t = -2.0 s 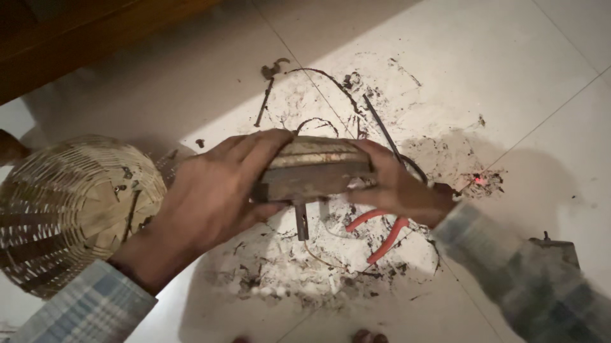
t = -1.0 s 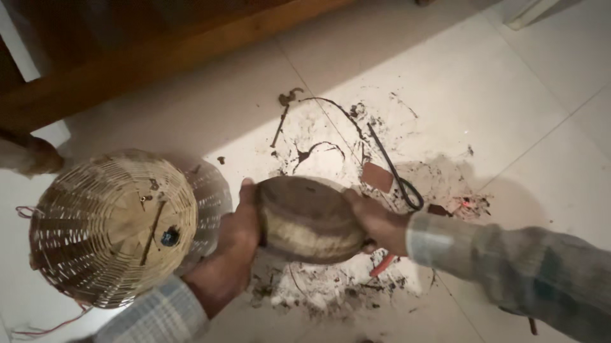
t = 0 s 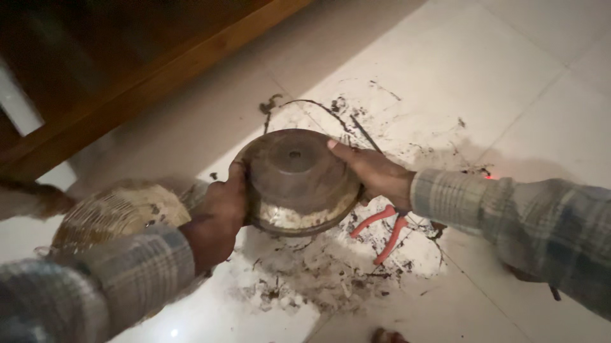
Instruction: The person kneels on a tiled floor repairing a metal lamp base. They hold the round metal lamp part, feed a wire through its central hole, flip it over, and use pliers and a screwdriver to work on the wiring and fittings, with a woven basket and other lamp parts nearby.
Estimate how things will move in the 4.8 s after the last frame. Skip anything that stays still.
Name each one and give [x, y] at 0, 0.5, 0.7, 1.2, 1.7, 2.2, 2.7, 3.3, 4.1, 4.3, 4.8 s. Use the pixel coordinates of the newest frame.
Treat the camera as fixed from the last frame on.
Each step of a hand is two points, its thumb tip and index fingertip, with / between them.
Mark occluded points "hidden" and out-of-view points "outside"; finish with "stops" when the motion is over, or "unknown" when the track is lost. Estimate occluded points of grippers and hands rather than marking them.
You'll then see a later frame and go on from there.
round metal lamp base: [298, 182] [310, 181] [311, 184] [310, 181] [310, 173] [310, 172] [310, 170] [312, 189] [325, 190] stops
red-handled pliers: [387, 227] [387, 227] [387, 227] [387, 227] [387, 227] [387, 227] [387, 227] [387, 227] [387, 227] [387, 227] [398, 199]
left hand: [235, 165]/[242, 196] [252, 157]/[261, 182] [261, 156]/[260, 186] [266, 152]/[262, 185] [265, 145]/[261, 174] [271, 143]/[265, 169] [270, 141]/[262, 172] [274, 158]/[257, 192] [299, 145]/[278, 168] [302, 144]/[280, 171] [297, 149]/[283, 169]
right hand: [332, 142]/[331, 161] [350, 156]/[346, 168] [351, 163]/[347, 162] [354, 159]/[354, 167] [355, 155]/[353, 171] [356, 155]/[354, 167] [355, 148]/[351, 164] [355, 165]/[352, 158] [372, 180]/[362, 214] [376, 187]/[365, 210] [363, 243]/[411, 213]

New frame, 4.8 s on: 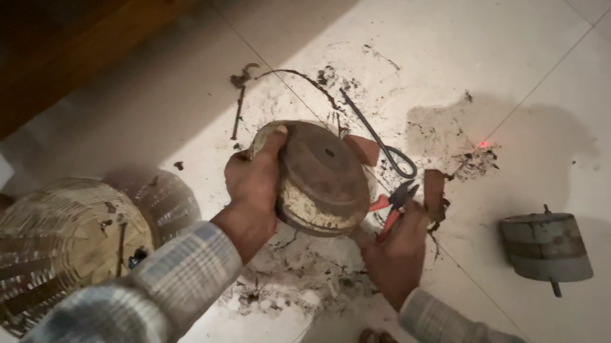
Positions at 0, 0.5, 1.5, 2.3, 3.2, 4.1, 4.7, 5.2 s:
round metal lamp base: [313, 177] [314, 173] [319, 179] [362, 158] [368, 153] [374, 138] [371, 140] [401, 141]
red-handled pliers: [392, 206] [384, 197] [402, 167] [560, 140] [515, 172] [483, 188] [501, 171] [480, 174]
left hand: [278, 130]/[265, 150] [280, 123]/[264, 140] [286, 137]/[279, 141] [358, 113]/[340, 111] [372, 100]/[342, 98] [397, 104]/[372, 100] [393, 106]/[367, 97] [423, 132]/[404, 122]
right hand: [353, 228]/[405, 197] [369, 207]/[398, 169] [381, 221]/[370, 163] [428, 218]/[472, 164] [439, 251]/[444, 182] [414, 252]/[433, 182] [431, 258]/[429, 190] [410, 248]/[417, 183]

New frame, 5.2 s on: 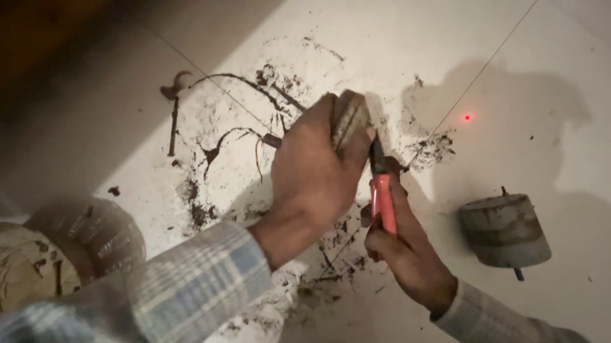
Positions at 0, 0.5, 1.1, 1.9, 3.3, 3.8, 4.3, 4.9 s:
round metal lamp base: [346, 138] [330, 192] [279, 188] [275, 175] [287, 181] [284, 182] [281, 185] [280, 189]
red-handled pliers: [381, 184] [395, 193] [348, 201] [352, 154] [318, 146] [345, 141] [317, 169] [318, 152]
left hand: [364, 128]/[348, 118] [310, 226]/[349, 164] [221, 203]/[279, 198] [268, 225]/[266, 177] [300, 214]/[272, 161] [297, 212]/[268, 159] [270, 208]/[257, 130] [265, 206]/[246, 147]
right hand: [376, 243]/[380, 176] [377, 241]/[392, 180] [337, 248]/[348, 185] [362, 180]/[354, 151] [375, 41]/[366, 67] [401, 56]/[393, 76] [369, 88]/[364, 103] [358, 80]/[362, 96]

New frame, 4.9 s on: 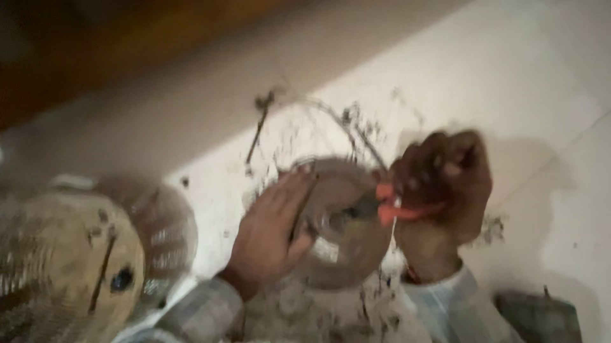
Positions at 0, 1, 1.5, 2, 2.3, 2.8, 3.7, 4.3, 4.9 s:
round metal lamp base: [329, 222] [330, 230] [325, 231] [329, 235] [328, 232] [327, 226] [329, 219] stops
red-handled pliers: [390, 204] [375, 202] [364, 203] [365, 211] [428, 191] [416, 193] [395, 197] stops
left hand: [308, 233]/[309, 173] [304, 204]/[297, 167] [295, 218]/[265, 188] [304, 184]/[298, 157] [281, 204]/[277, 180] [350, 233]/[369, 211] [336, 228]/[354, 208] [348, 223]/[355, 202] [345, 224]/[349, 205]
right hand: [459, 156]/[454, 170] [414, 155]/[418, 167] [395, 149]/[405, 159] [384, 174]/[387, 173] [478, 126]/[467, 131] [351, 186]/[357, 160] [363, 186]/[373, 169] [366, 183]/[373, 171] [368, 183]/[376, 174]

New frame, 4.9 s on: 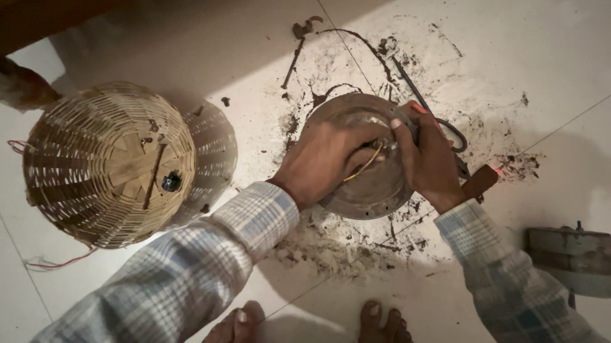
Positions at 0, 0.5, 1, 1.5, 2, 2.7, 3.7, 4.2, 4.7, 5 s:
round metal lamp base: [361, 156] [362, 156] [364, 155] [362, 152] [360, 151] [372, 155] [382, 152] [384, 149] [387, 151] [381, 150]
left hand: [376, 155]/[379, 139] [384, 154]/[388, 131] [389, 154]/[397, 130] [382, 152]/[388, 128] [383, 153]/[391, 126] [405, 156]/[417, 132] [411, 154]/[410, 135] [407, 151]/[413, 134] [413, 184]/[424, 152] [413, 164]/[418, 144]
right hand: [398, 123]/[406, 118] [401, 129]/[412, 129] [411, 142]/[415, 112] [405, 147]/[420, 119] [406, 154]/[419, 124] [435, 178]/[438, 146] [460, 204]/[442, 136] [455, 202]/[443, 162] [466, 203]/[466, 148] [447, 199]/[452, 142]

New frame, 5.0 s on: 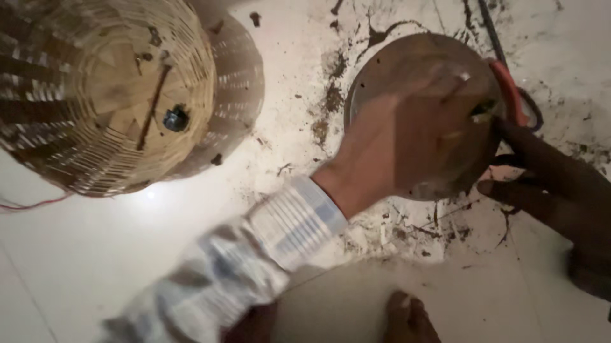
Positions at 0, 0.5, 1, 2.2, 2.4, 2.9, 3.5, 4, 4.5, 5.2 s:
round metal lamp base: [424, 117] [420, 116] [416, 119] [405, 120] [404, 117] [405, 119] [394, 127] [400, 136] [417, 142] [393, 116]
left hand: [471, 139]/[485, 115] [481, 116]/[489, 98] [447, 147]/[482, 92] [426, 125]/[445, 94] [436, 120]/[448, 86] [429, 120]/[442, 96] [421, 133]/[432, 103] [436, 124]/[441, 96] [461, 141]/[472, 106] [410, 116]/[413, 90]
right hand: [484, 184]/[502, 120] [473, 182]/[488, 116] [471, 176]/[487, 131] [408, 187]/[452, 84] [394, 177]/[461, 113] [435, 149]/[406, 45] [451, 95]/[445, 78] [470, 99]/[447, 117] [500, 122]/[491, 124] [455, 72]/[439, 71]

